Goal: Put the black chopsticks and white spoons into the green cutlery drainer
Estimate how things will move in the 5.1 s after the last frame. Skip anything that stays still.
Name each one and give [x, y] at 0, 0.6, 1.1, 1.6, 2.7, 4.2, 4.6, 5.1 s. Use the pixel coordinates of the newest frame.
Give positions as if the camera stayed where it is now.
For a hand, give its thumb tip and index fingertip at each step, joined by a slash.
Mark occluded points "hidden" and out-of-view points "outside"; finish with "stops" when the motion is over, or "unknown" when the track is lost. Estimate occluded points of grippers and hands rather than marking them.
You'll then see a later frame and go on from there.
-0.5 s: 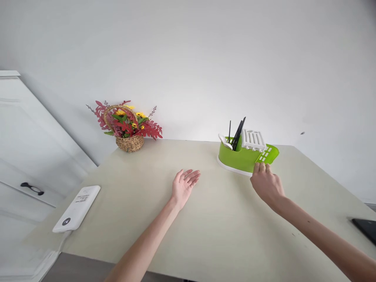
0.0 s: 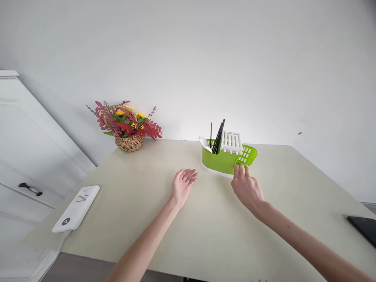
green cutlery drainer: [227, 157] [209, 176] [212, 179] stops
bunch of black chopsticks: [217, 139] [217, 139] [217, 139] hidden [118, 196] [151, 208] stops
white spoons: [206, 145] [206, 145] [206, 145] [206, 145] [206, 145] [206, 145] [186, 173] [191, 171]
left hand: [183, 170]/[189, 171] [176, 168]/[182, 164] [162, 157]/[169, 157] unknown
right hand: [242, 180]/[237, 166] [231, 207]/[219, 184] [242, 215]/[233, 198] [257, 208]/[255, 199] [256, 209]/[252, 199] [258, 211]/[254, 202] stops

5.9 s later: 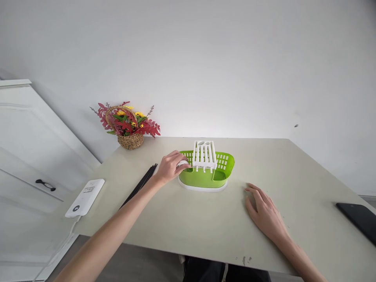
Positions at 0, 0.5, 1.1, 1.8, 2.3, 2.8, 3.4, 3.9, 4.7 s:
green cutlery drainer: [204, 169] [204, 169] [204, 169] [204, 169] [204, 169] [204, 169] [204, 169] [204, 169] [184, 150]
white spoons: [184, 164] [183, 155] [153, 152] [151, 183] [156, 186] [160, 189] [159, 191] [160, 187] [160, 187]
left hand: [190, 165]/[187, 165] [185, 139]/[180, 149] [133, 122]/[142, 136] [166, 159]/[155, 169] [171, 165]/[163, 176] [174, 169]/[166, 175] [174, 170]/[168, 170] [195, 145]/[195, 141] [186, 142]/[192, 133]

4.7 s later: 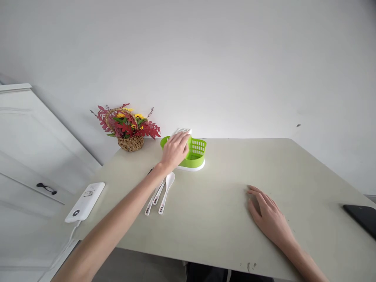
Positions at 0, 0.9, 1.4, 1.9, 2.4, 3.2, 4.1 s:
green cutlery drainer: [184, 152] [163, 150] stops
left hand: [186, 144]/[193, 135] [198, 184]/[200, 184] [198, 217]/[194, 232] [198, 218]/[193, 231] [199, 218]/[194, 231] [199, 219]/[195, 232] [137, 216]/[123, 204]
right hand: [250, 202]/[247, 194] [250, 202]/[247, 195] [242, 215]/[242, 196] stops

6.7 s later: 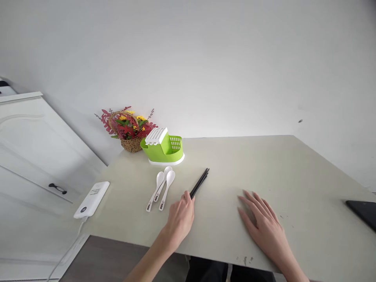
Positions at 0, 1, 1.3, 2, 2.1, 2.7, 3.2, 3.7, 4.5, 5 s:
green cutlery drainer: [163, 149] [163, 149] [163, 149] [163, 149] [163, 149] [163, 149] [163, 149] [163, 149] [180, 147] [215, 145]
white spoons: [162, 187] [164, 185] [164, 184] [178, 182] [193, 183] [229, 192] [232, 196] [231, 206] [227, 206] [227, 206]
left hand: [192, 199]/[191, 202] [169, 192]/[156, 183] [169, 189]/[158, 180] [177, 188]/[178, 186] [189, 189]/[190, 187] [225, 200]/[226, 197] [227, 209]/[229, 202] [228, 208]/[222, 194] [187, 145]/[180, 134] [222, 143]/[222, 133]
right hand: [241, 211]/[240, 197] [241, 211]/[239, 197] [241, 212]/[239, 197] [242, 211]/[239, 197] [242, 211]/[240, 197] [243, 210]/[240, 196] [244, 211]/[241, 197] [245, 212]/[243, 199] [251, 210]/[251, 197] [251, 209]/[249, 195]

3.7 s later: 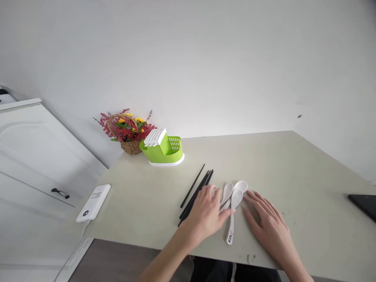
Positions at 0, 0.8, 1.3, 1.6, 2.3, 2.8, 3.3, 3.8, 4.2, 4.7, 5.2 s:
green cutlery drainer: [162, 150] [179, 148] [214, 145] [218, 145] [219, 148] [223, 151] stops
pair of black chopsticks: hidden hidden hidden hidden hidden hidden hidden [193, 192] [192, 191] [175, 190] [172, 189]
left hand: [228, 207]/[223, 193] [185, 146]/[178, 135] [220, 142]/[220, 132] [222, 146]/[226, 134] [212, 156]/[214, 144] [215, 157]/[216, 151] [182, 197]/[179, 192] [183, 204]/[181, 201] [182, 203]/[180, 204] [163, 200]/[160, 201] [160, 200]/[156, 203]
right hand: [246, 210]/[243, 197] [252, 208]/[251, 195] [252, 207]/[250, 193] [252, 206]/[249, 192] [252, 208]/[249, 194] [251, 207]/[247, 195] [251, 207]/[247, 196] [250, 206]/[247, 197] stops

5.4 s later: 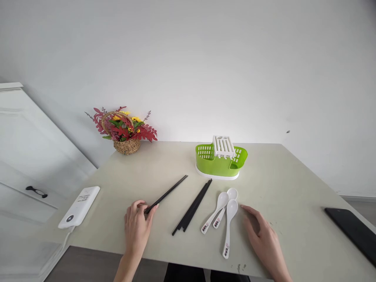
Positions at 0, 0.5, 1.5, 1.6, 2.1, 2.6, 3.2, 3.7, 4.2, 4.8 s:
pair of black chopsticks: [166, 194] [165, 191] [173, 202] [183, 204] [178, 209] [164, 216] [167, 215] [168, 215] [162, 220] [165, 220]
left hand: [157, 208]/[150, 209] [154, 206]/[152, 213] [151, 224]/[154, 237] [156, 231]/[161, 240] [168, 234]/[170, 237] [167, 232]/[167, 240] [169, 234]/[169, 238] [168, 233]/[171, 236] stops
right hand: [247, 218]/[243, 209] [247, 218]/[243, 209] [245, 216]/[241, 210] [230, 218]/[226, 209] [171, 210]/[170, 222] [154, 219]/[161, 228] [157, 216]/[159, 225] [166, 196]/[170, 203] [151, 210]/[156, 218] [158, 213]/[162, 221]

